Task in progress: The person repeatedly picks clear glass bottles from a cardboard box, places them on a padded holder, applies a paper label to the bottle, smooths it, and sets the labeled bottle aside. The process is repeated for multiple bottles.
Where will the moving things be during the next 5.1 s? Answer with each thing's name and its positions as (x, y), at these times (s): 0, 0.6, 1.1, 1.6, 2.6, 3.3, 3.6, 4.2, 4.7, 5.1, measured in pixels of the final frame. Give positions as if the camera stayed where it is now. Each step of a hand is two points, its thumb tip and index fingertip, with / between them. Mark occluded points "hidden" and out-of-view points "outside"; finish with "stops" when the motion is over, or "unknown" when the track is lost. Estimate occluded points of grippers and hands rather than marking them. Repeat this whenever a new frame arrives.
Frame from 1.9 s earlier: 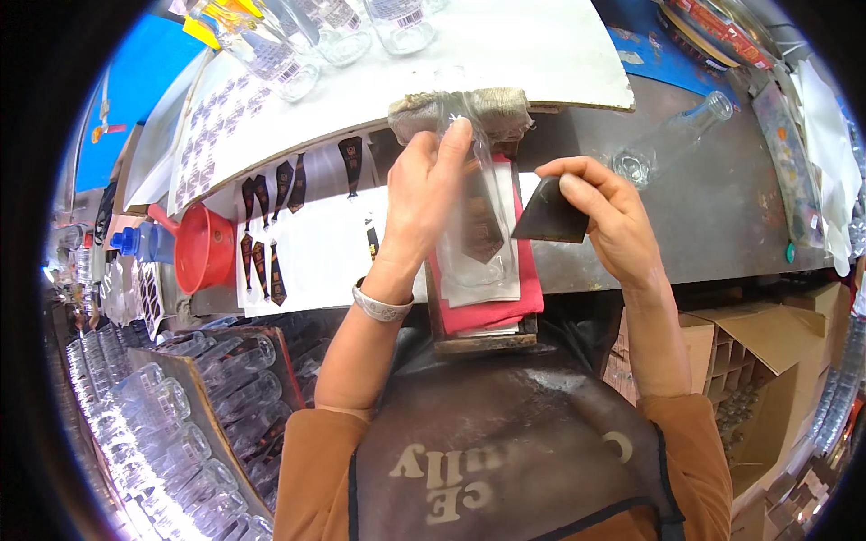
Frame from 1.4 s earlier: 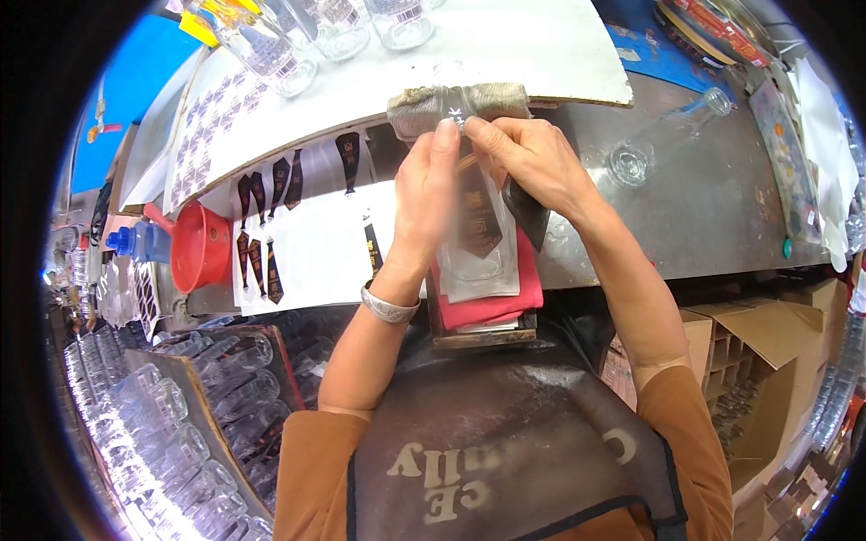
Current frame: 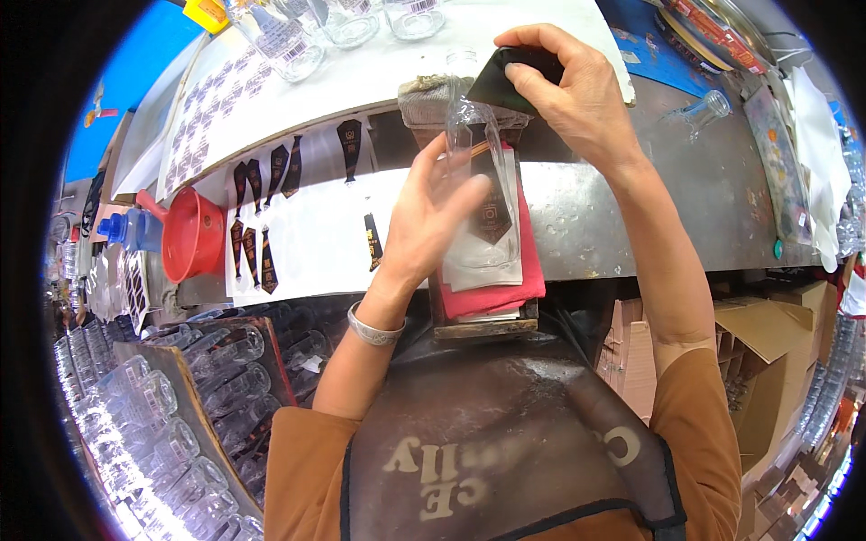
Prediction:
clear glass bottle: (479, 183) (477, 182) (470, 168) (471, 182) (474, 182) (476, 181) (472, 180) (486, 183) (492, 167) (494, 170)
black rubber scraper: (509, 81) (488, 148) (468, 216) (491, 207) (525, 194) (489, 135) hidden hidden hidden hidden
left hand: (483, 180)/(451, 138) (479, 206)/(430, 138) (485, 268)/(430, 167) (474, 272)/(435, 169) (495, 221)/(444, 128) (484, 266)/(411, 169) (478, 270)/(416, 174) (500, 269)/(434, 164) (350, 165)/(296, 114) (267, 145)/(242, 128)
right hand: (512, 75)/(498, 53) (490, 141)/(462, 119) (506, 225)/(488, 203) (521, 303)/(507, 288) (491, 116)/(487, 142) (508, 154)/(492, 129) (514, 295)/(492, 278) (555, 194)/(515, 212) (542, 239)/(539, 214) (542, 256)/(543, 212)

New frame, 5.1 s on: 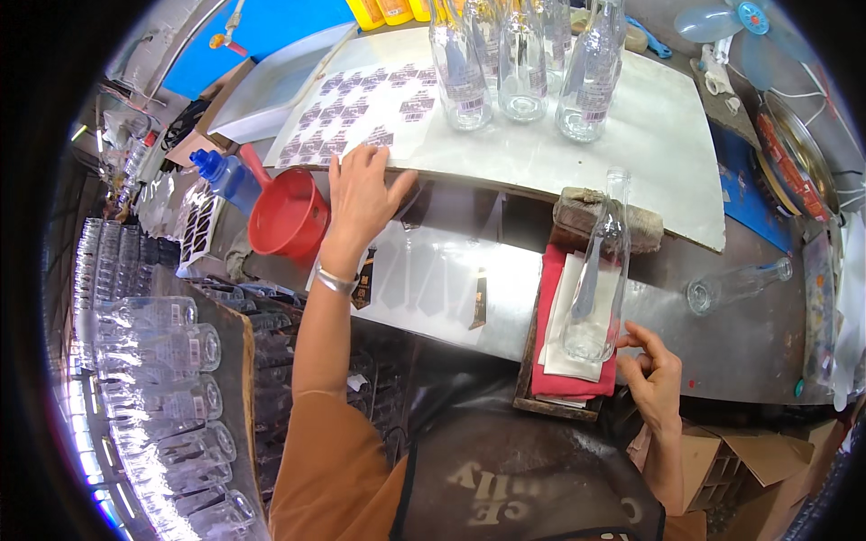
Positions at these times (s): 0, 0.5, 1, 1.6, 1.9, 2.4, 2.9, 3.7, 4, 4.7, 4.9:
clear glass bottle: (601, 277) (586, 266) (583, 259) (581, 265) (581, 265) (582, 264) (581, 265) (583, 274) (593, 265) (583, 264) (576, 270)
black rubber scraper: hidden hidden hidden (618, 364) (611, 369) (617, 366) (613, 368) (664, 257) (608, 297) (563, 340) (579, 318)
clear barcode label: (379, 138) (421, 170) (617, 301) (606, 298) (602, 298) (602, 295) (598, 294) (595, 296) (599, 296) (589, 282) (583, 293)
left hand: (403, 171)/(383, 142) (408, 183)/(412, 167) (576, 352)/(608, 317) (578, 302)/(602, 262) (581, 310)/(600, 265) (582, 309)/(599, 261) (582, 312)/(600, 264) (573, 351)/(571, 258) (579, 357)/(546, 258) (561, 354)/(536, 259) (554, 355)/(543, 263)
right hand: (617, 360)/(628, 324) (593, 358)/(615, 307) (590, 356)/(616, 307) (616, 300)/(610, 277) (599, 307)/(605, 275) (605, 301)/(604, 275) (607, 301)/(602, 280) (645, 274)/(649, 254) (606, 332)/(600, 315) (590, 319)/(589, 304) (639, 292)/(642, 275)

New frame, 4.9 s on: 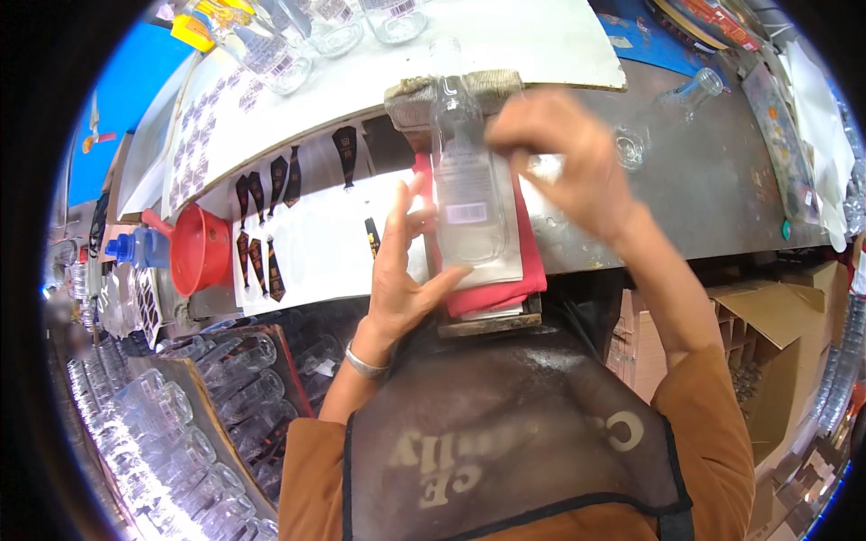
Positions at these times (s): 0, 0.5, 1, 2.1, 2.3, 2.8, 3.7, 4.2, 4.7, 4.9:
clear glass bottle: (463, 169) (459, 176) (458, 167) (289, 49) stops
clear glass bottle: (663, 122) (663, 122) (663, 122) (669, 126) (652, 135) (465, 168) (473, 170) (483, 169) stops
black rubber scraper: (443, 219) (464, 143) (506, 274) (688, 153) (699, 181) (541, 268) (573, 276) (588, 279) (592, 281) hidden
black tie-shaped label: (346, 150) (346, 150) (346, 150) (346, 150) (346, 150) (346, 150) (346, 150) (338, 188) (325, 238) (332, 252)
clear barcode label: (465, 189) (463, 194) (466, 189) (336, 81) (306, 59) stops
left hand: (466, 267)/(400, 177) (465, 269)/(420, 180) (445, 72)/(413, 37) (296, 29)/(232, 1) (497, 185)/(465, 80) (452, 188)/(456, 156) (442, 212)/(414, 164) (340, 256)/(319, 224) (362, 274)/(347, 242) (365, 300)/(343, 256)
right hand: (516, 162)/(503, 140) (485, 143)/(482, 115) (516, 275)/(500, 245) (683, 87)/(696, 65) (675, 84)/(675, 55) (506, 184)/(497, 157) (517, 228)/(511, 191) (571, 203)/(556, 191) (582, 203)/(570, 191) (551, 222)/(546, 185)

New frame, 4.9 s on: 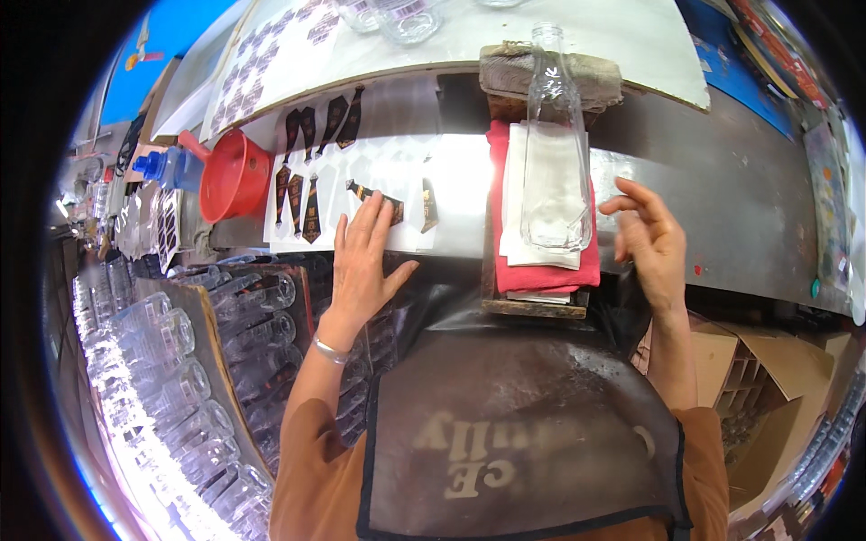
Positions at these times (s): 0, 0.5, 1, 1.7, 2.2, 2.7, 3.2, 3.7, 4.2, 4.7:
clear glass bottle: (555, 151) (539, 150) (537, 140) (534, 147) (537, 147) (536, 148) (536, 147) (536, 145) (541, 158) (538, 160)
black rubber scraper: hidden hidden hidden (587, 260) (597, 257) (595, 283) (593, 279) (624, 167) (605, 91) (606, 186)
black tie-shaped label: (379, 203) (370, 205) (553, 158) (549, 171) (550, 173) (548, 163) (546, 162) (548, 169) (553, 171) (550, 177)
left hand: (403, 259)/(391, 209) (354, 208)/(368, 199) (535, 218)/(561, 199) (539, 157)/(554, 104) (541, 153)/(535, 90) (532, 203)/(513, 137) (533, 200)/(515, 138) (535, 202)/(512, 139) (536, 204)/(515, 137) (524, 85)/(535, 117)
right hand: (615, 220)/(616, 183) (556, 252)/(585, 180) (572, 243)/(583, 178) (553, 186)/(573, 141) (566, 176)/(570, 140) (564, 194)/(564, 168) (563, 192)/(564, 167) (643, 149)/(629, 134) (594, 121)/(583, 89) (589, 96)/(575, 129)

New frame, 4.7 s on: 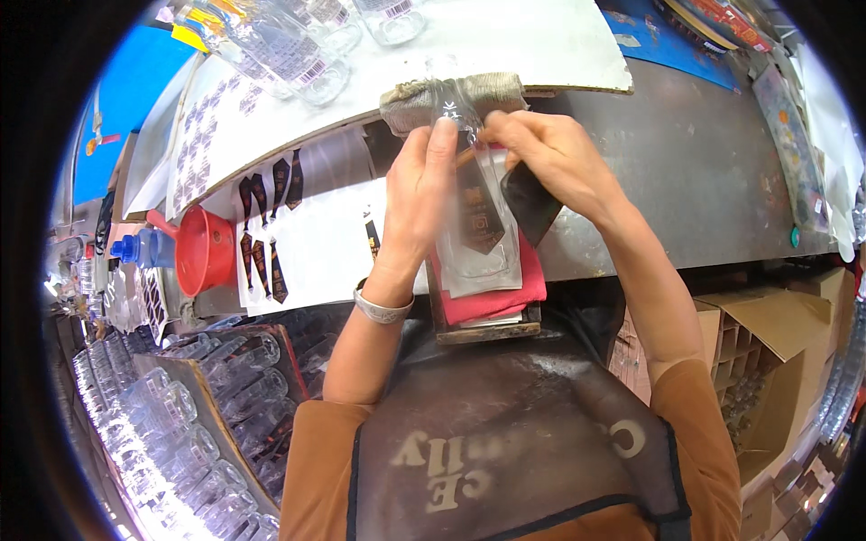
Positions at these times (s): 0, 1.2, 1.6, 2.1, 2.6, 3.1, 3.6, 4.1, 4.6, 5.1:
black rubber scraper: (530, 203) (491, 100) (488, 66) (557, 119) (502, 137) (519, 124) (473, 234) (466, 157) (522, 145) (525, 129)
left hand: (433, 121)/(455, 146) (464, 150)/(462, 137) (463, 142)/(459, 140) (461, 110)/(454, 148) (428, 117)/(461, 139) (425, 115)/(465, 134) (392, 118)/(445, 135) (374, 144)/(405, 141) (377, 173)/(390, 156) (461, 243)/(419, 178)
right hand: (491, 118)/(493, 151) (497, 85)/(490, 63) (488, 62)/(486, 37) (565, 98)/(561, 73) (516, 116)/(526, 101) (523, 110)/(531, 88) (494, 220)/(469, 206) (483, 163)/(466, 142) (506, 172)/(493, 152) (511, 145)/(497, 120)

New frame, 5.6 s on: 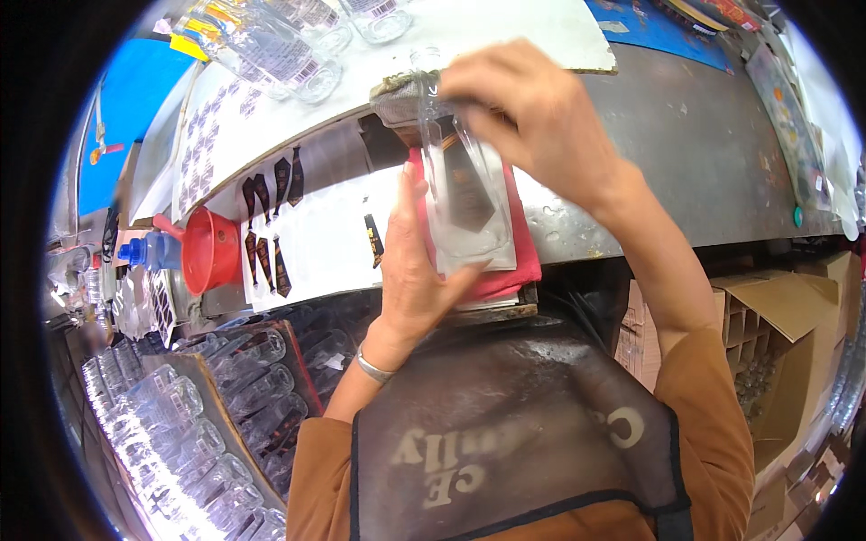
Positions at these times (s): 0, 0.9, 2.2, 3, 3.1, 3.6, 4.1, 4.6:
clear glass bottle: (457, 169) (472, 156) (455, 153) (458, 159) stops
black rubber scraper: (474, 108) hidden hidden (536, 243) (528, 248) (529, 251) (545, 167) (469, 207)
clear barcode label: hidden (235, 108) (454, 188) (459, 184) (457, 183) (456, 186) (460, 189) (451, 182)
left hand: (477, 256)/(401, 169) (329, 153)/(277, 121) (472, 258)/(469, 201) (454, 196)/(441, 140) (456, 198)/(441, 142) (456, 201)/(440, 146) (457, 204)/(443, 149) (469, 250)/(408, 164)
right hand: (475, 130)/(452, 107) (530, 217)/(535, 187) (500, 249)/(498, 183) (480, 176)/(483, 147) (475, 182)/(480, 149) (477, 185)/(480, 155) (553, 145)/(537, 137) (505, 228)/(481, 214)

